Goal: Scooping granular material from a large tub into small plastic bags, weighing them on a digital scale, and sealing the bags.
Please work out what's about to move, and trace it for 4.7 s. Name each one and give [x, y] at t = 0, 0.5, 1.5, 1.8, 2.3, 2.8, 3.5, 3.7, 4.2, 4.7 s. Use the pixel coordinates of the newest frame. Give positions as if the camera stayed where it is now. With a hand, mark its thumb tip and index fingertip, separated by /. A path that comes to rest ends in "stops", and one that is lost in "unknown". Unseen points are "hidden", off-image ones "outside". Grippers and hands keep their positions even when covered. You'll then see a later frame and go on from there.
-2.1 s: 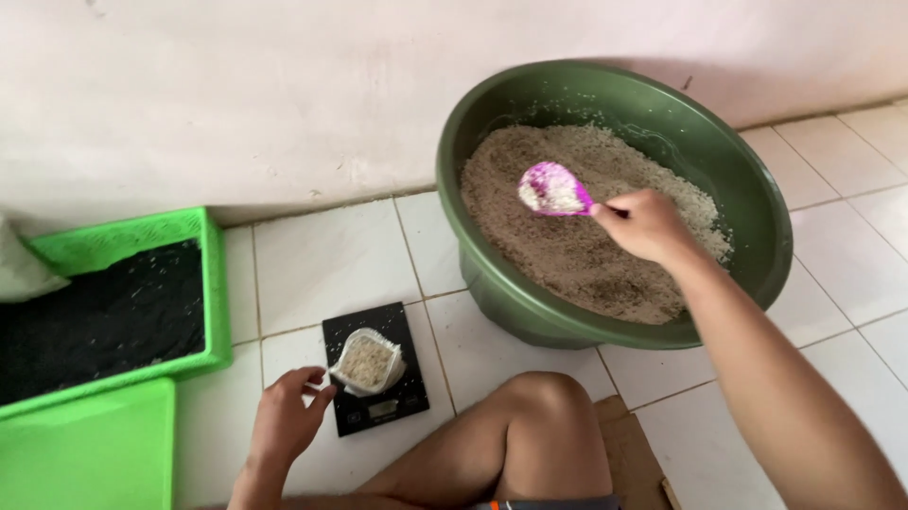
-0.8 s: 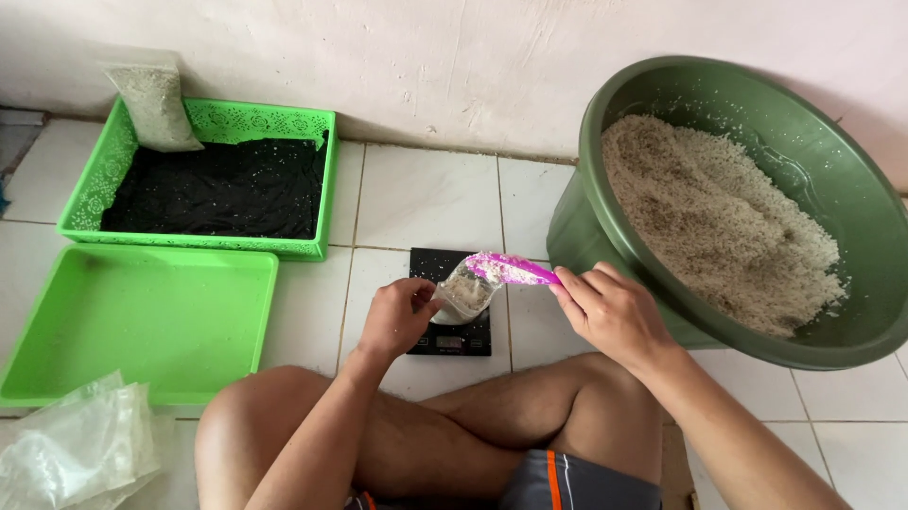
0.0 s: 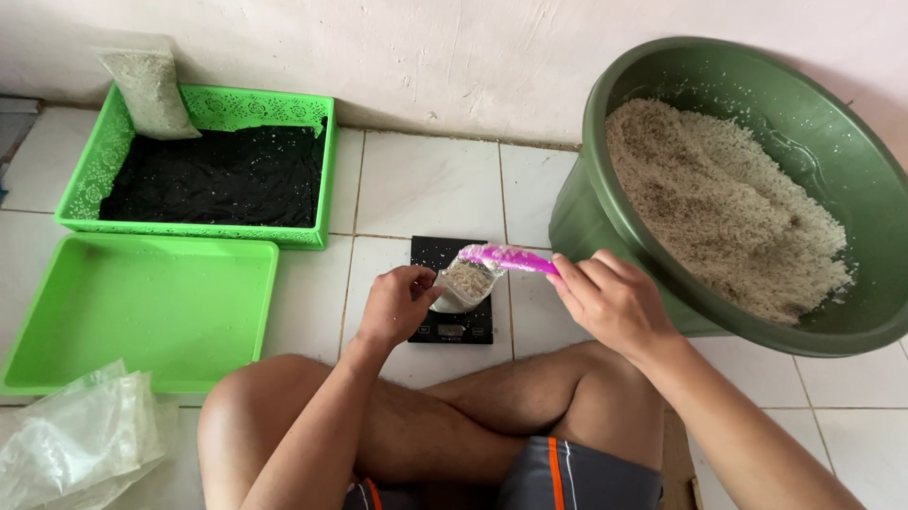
purple plastic scoop: [516, 259] [520, 254] [689, 209] [681, 207] [710, 193] [601, 219] [546, 239] [600, 218] [730, 193] [694, 260]
left hand: [438, 295]/[432, 281] [437, 296]/[431, 281] [420, 301]/[417, 286] [419, 301]/[414, 285] [420, 303]/[416, 288] [424, 293]/[421, 279] [422, 292]/[419, 276] [421, 291]/[418, 275] [423, 291]/[422, 276] [432, 288]/[433, 279]
right hand: [555, 274]/[553, 264] [562, 268]/[562, 257] [713, 228]/[710, 242] [694, 230]/[694, 248] [727, 222]/[720, 236] [638, 252]/[630, 249] [583, 263]/[586, 255] [644, 257]/[638, 250] [750, 250]/[751, 245] [719, 252]/[719, 237]

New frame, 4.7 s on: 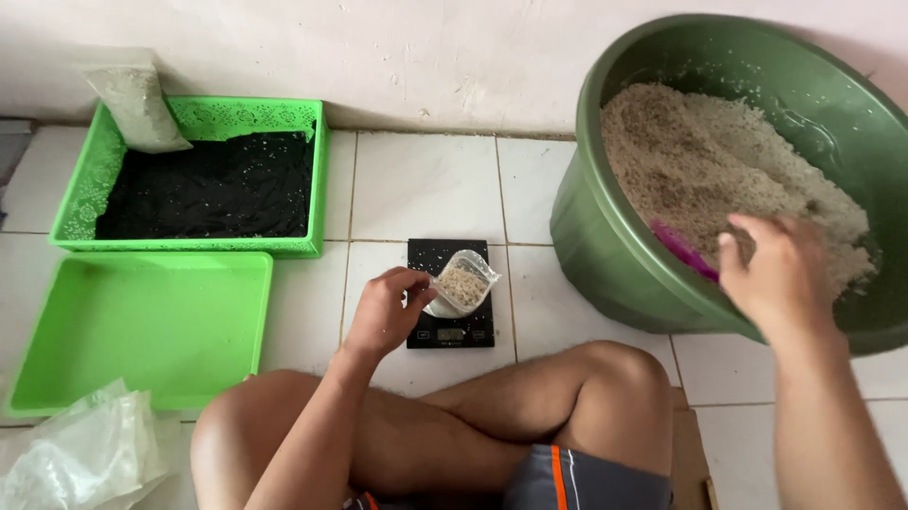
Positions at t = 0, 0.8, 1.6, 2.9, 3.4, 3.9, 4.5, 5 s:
left hand: [429, 295]/[430, 285] [432, 276]/[435, 272] [439, 276]/[442, 272] [428, 273]/[435, 269] [428, 280]/[436, 278] [450, 298]/[442, 251] [445, 286]/[439, 240] [439, 284]/[436, 245]
right hand: [728, 242]/[728, 226] [504, 274]/[503, 270] [498, 283]/[507, 263] [501, 273]/[505, 270] [502, 274]/[505, 272] [475, 303]/[477, 260] [475, 282]/[477, 270] [483, 280]/[480, 280]

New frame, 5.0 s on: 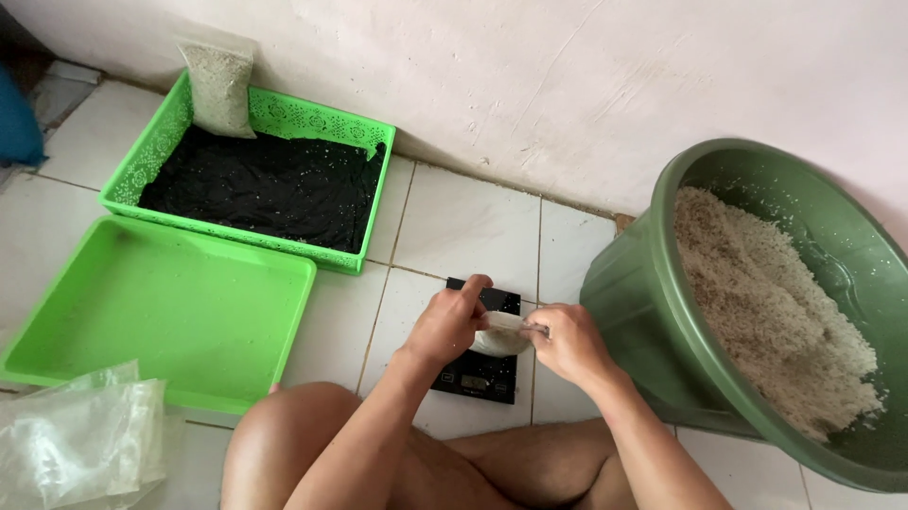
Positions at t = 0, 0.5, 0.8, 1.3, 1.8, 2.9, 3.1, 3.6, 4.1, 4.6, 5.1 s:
small clear bag of grains: [501, 333] [502, 340] [500, 340] [499, 341] [497, 340] [503, 338] [503, 337] [508, 338] [510, 338] [515, 336] [519, 337]
left hand: [482, 326]/[490, 288] [485, 335]/[492, 299] [484, 334]/[494, 299] [489, 333]/[500, 301] [486, 330]/[494, 296] [490, 328]/[506, 302] [491, 327]/[507, 301] [488, 326]/[503, 300] [494, 332]/[507, 307] [498, 323]/[508, 303] [500, 326]/[511, 303]
right hand: [529, 334]/[527, 333] [527, 336]/[521, 337] [514, 345]/[511, 329] [508, 334]/[508, 332] [507, 332]/[507, 328] [515, 334]/[518, 334] [516, 335]/[516, 332] [524, 336]/[522, 332] [518, 337]/[514, 333] [530, 335]/[530, 332] [541, 340]/[538, 334]

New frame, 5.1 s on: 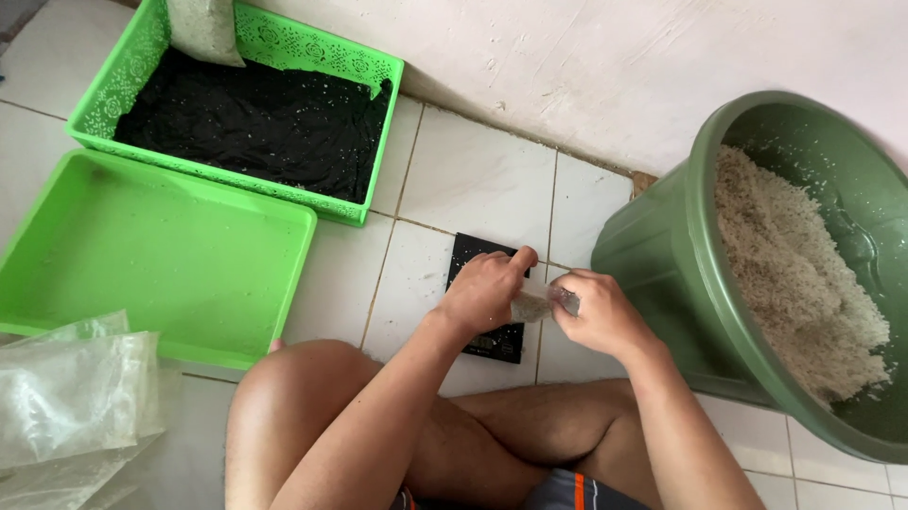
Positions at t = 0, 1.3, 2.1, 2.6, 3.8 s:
left hand: [512, 289]/[526, 266] [515, 287]/[527, 263] [513, 293]/[524, 265] [513, 293]/[524, 266] [498, 286]/[512, 245]
right hand: [556, 306]/[553, 300] [571, 312]/[578, 286] [558, 309]/[569, 285] [554, 310]/[563, 284] [561, 312]/[571, 291]

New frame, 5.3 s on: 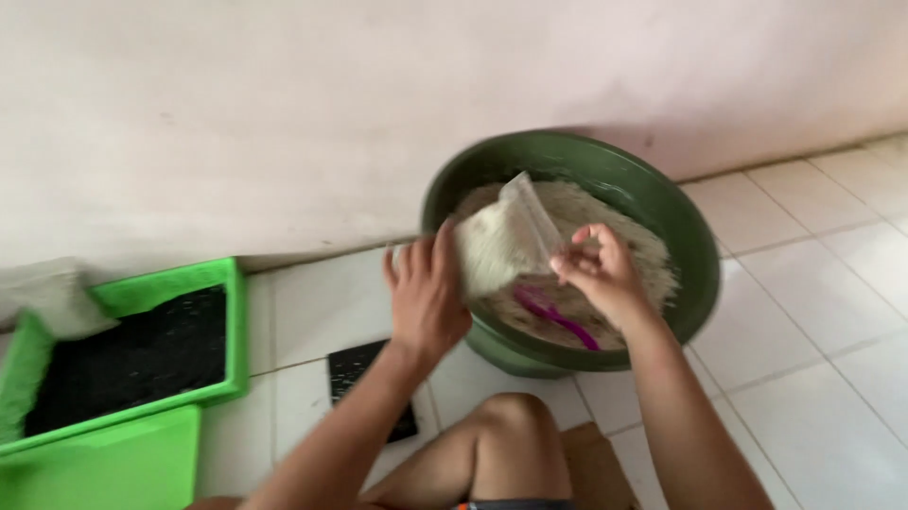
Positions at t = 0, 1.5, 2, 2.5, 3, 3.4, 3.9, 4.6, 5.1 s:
small clear bag of grains: [497, 242] [505, 255] [501, 244] [497, 238] [501, 232] [497, 230] [505, 234] [512, 246] [513, 258]
left hand: [454, 311]/[444, 226] [460, 277]/[492, 222] [465, 270]/[481, 204] [475, 268]/[473, 202] [468, 271]/[471, 200] [489, 241]/[490, 247] [496, 236]/[503, 247] [499, 247]/[506, 262] [499, 261]/[501, 273]
right hand: [549, 265]/[572, 240] [558, 256]/[563, 254] [548, 279]/[546, 260] [553, 280]/[549, 268] [556, 277]/[552, 256] [554, 251]/[561, 253] [542, 256]/[545, 256] [548, 255]/[562, 227] [562, 242]/[571, 237]

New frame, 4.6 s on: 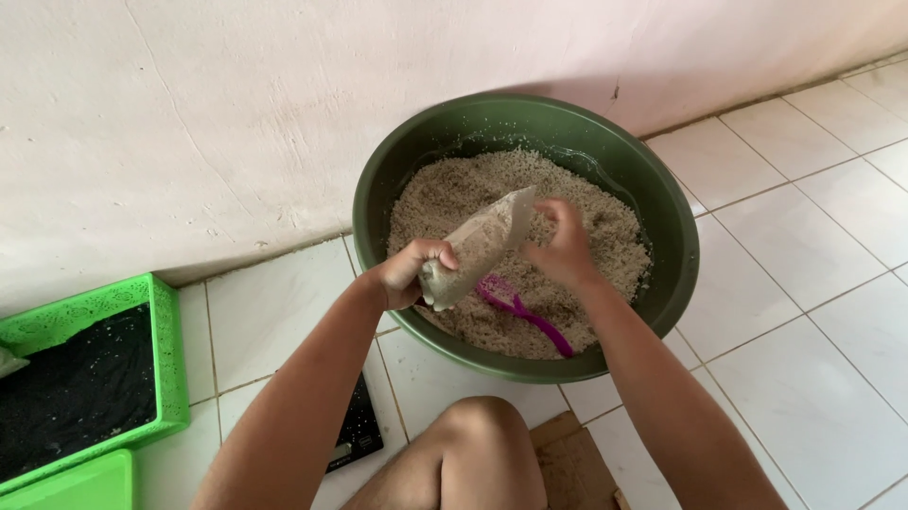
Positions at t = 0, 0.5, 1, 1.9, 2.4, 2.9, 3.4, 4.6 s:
small clear bag of grains: [477, 249] [484, 258] [485, 256] [540, 205] [583, 200] [569, 209] [555, 223] [544, 233]
left hand: [460, 255]/[473, 266] [464, 268]/[472, 276] [465, 271]/[472, 274] [572, 219]/[517, 166] [564, 205]/[549, 162] [594, 239]/[565, 186] [526, 204]/[538, 191] [527, 238]/[495, 206]
right hand: [524, 249]/[538, 214] [539, 232]/[549, 226] [544, 231]/[548, 225] [545, 232]/[526, 246] [591, 204]/[562, 206] [594, 203]/[563, 201] [588, 198]/[551, 195] [547, 223]/[532, 220]

